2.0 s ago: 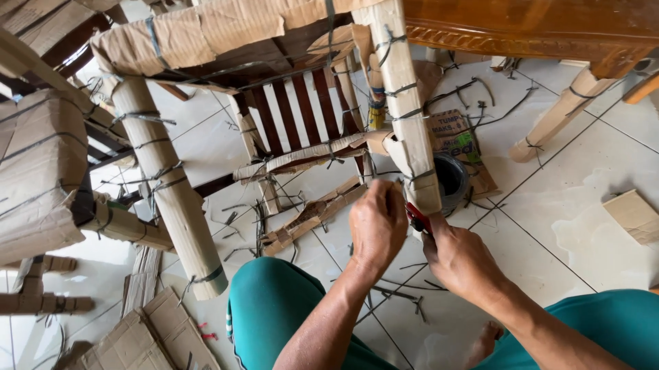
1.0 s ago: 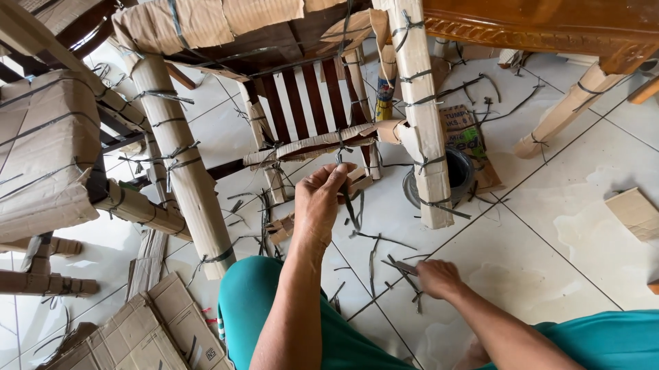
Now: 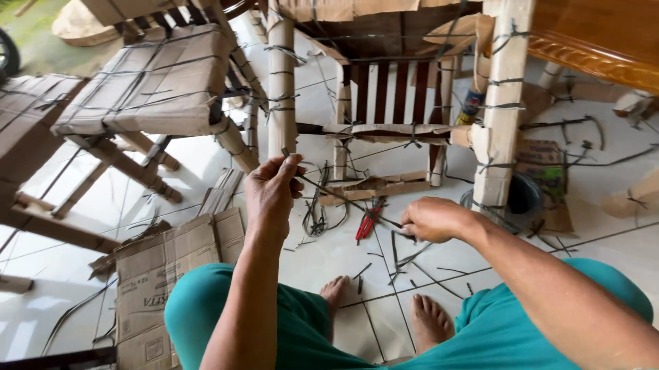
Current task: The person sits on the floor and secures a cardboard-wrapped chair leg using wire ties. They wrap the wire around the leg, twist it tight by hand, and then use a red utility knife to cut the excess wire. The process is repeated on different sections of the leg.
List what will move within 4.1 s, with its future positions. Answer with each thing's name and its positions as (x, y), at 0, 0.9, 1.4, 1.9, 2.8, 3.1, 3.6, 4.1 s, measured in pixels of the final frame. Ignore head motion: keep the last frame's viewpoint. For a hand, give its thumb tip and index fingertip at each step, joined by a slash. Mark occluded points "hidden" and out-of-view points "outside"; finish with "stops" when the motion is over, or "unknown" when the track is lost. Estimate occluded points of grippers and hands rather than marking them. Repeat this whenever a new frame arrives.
black tie strip: (345, 199) (300, 158) (311, 169) (308, 168) (306, 168) (305, 164) (297, 157) (289, 168)
left hand: (297, 155)/(301, 160) (271, 144)/(276, 153) (256, 156)/(263, 162) (277, 166)/(284, 178) (268, 158)/(272, 160) (260, 155)/(264, 156) (235, 153)/(241, 153) (272, 159)/(277, 159)
right hand: (403, 229)/(419, 238) (325, 154)/(323, 173) (340, 183)/(339, 187) (332, 173)/(331, 179) (322, 173)/(318, 173) (331, 158)/(328, 159) (331, 149)/(329, 150) (299, 161)/(299, 173)

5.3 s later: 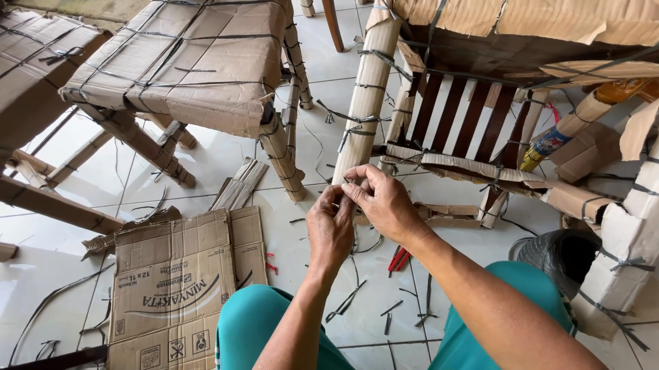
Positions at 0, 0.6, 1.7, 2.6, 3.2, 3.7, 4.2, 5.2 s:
black tie strip: (347, 190) (358, 197) (369, 205) (359, 206) (330, 180) (347, 207) (355, 217) (344, 209)
left hand: (351, 186)/(357, 190) (354, 198)/(353, 195) (372, 212)/(367, 204) (332, 188)/(319, 192) (322, 168)/(323, 174) (342, 183)/(348, 185) (339, 185)/(343, 188) (336, 189)/(343, 196)
right hand: (346, 185)/(346, 176) (364, 174)/(363, 183) (374, 197)/(369, 209) (365, 215)/(356, 215) (368, 196)/(368, 211) (358, 205)/(348, 219) (335, 243)/(342, 252) (355, 195)/(347, 213)

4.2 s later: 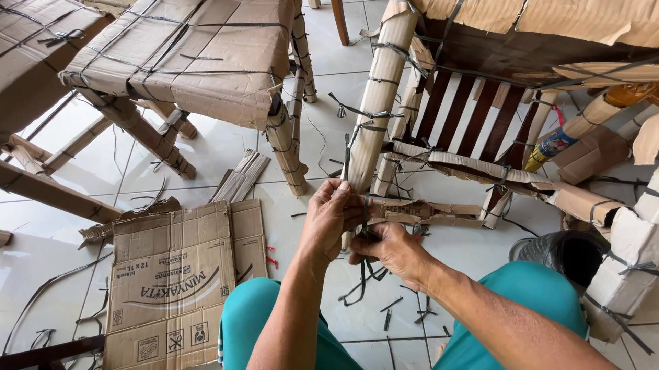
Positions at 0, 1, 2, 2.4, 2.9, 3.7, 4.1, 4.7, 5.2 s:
black tie strip: (362, 216) (351, 207) (363, 193) (360, 186) (367, 177) (363, 183) (359, 180) stops
left hand: (347, 182)/(351, 186) (344, 186)/(351, 194) (359, 192)/(363, 196) (361, 204)/(345, 193) (364, 198)/(369, 196) (361, 176)/(362, 184) (351, 178)/(351, 179) (360, 182)/(347, 167) (329, 178)/(332, 171)
right hand: (342, 241)/(348, 251) (363, 194)/(353, 211) (372, 191)/(370, 187) (387, 184)/(378, 197) (382, 180)/(373, 177) (371, 190)/(371, 182) (375, 191)/(362, 180) (371, 177)/(370, 181) (383, 183)/(382, 189)

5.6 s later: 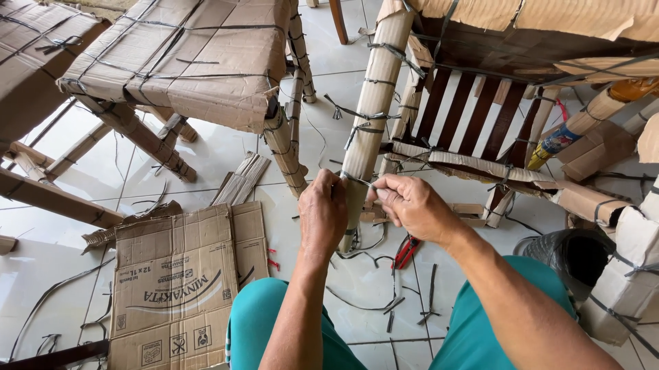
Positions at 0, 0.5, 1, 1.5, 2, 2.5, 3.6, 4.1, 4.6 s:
black tie strip: (357, 181) (358, 181) (361, 182) (355, 182) (360, 185) (359, 186) (361, 180) (375, 186) (368, 186)
left hand: (341, 181)/(338, 188) (336, 181)/(337, 189) (330, 183)/(334, 187) (335, 188)/(336, 190) (351, 190)/(358, 185) (347, 192)/(362, 185) (343, 191)/(349, 182) (374, 200)/(380, 185) (375, 198)/(380, 193)
right hand: (381, 192)/(372, 203) (392, 193)/(377, 190) (392, 198)/(381, 194) (384, 204)/(367, 195) (373, 204)/(367, 205) (379, 204)/(363, 204) (387, 189)/(374, 191) (387, 191)/(382, 195) (377, 179)/(373, 186)

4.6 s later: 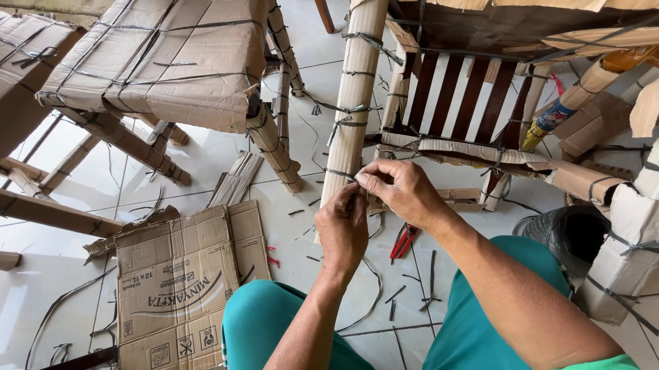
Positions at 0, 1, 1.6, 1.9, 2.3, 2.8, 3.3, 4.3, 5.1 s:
left hand: (360, 191)/(365, 185) (355, 183)/(356, 182) (356, 186)/(358, 181) (352, 186)/(353, 182) (350, 185)/(330, 180) (362, 186)/(352, 166) (362, 182)/(356, 168) (320, 158)/(320, 165) (319, 172)/(321, 175)
right hand: (360, 171)/(358, 179) (353, 174)/(350, 178) (360, 175)/(350, 179) (364, 179)/(353, 175) (363, 175)/(353, 169) (355, 172)/(351, 171) (353, 196)/(348, 190) (367, 186)/(363, 191) (372, 197)/(372, 204)

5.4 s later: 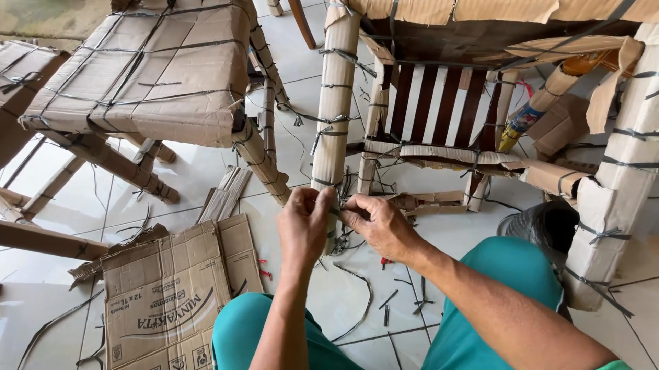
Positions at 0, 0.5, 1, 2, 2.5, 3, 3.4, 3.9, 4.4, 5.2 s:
red utility knife: (386, 261) (386, 261) (386, 261) (391, 261) (362, 265) (339, 297) (342, 289) (347, 281) (406, 283) (329, 124)
black tie strip: (337, 207) (348, 223) (328, 192) (330, 195) (328, 196) (326, 197) (324, 196) (322, 200) (310, 218) hidden
left hand: (330, 190)/(323, 198) (332, 197)/(325, 207) (331, 202)/(326, 214) (327, 213)/(325, 218) (319, 215)/(321, 221) (321, 215)/(321, 219) (319, 213)/(321, 218) (319, 217)/(323, 223) (294, 207)/(297, 211) (306, 113)/(307, 118)
right hand: (337, 213)/(338, 220) (361, 219)/(358, 228) (389, 243)/(391, 245) (400, 260)/(410, 254) (371, 267)/(373, 259) (364, 240)/(365, 231) (352, 239)/(349, 221) (342, 234)/(341, 220) (354, 228)/(351, 224) (352, 191)/(349, 183)

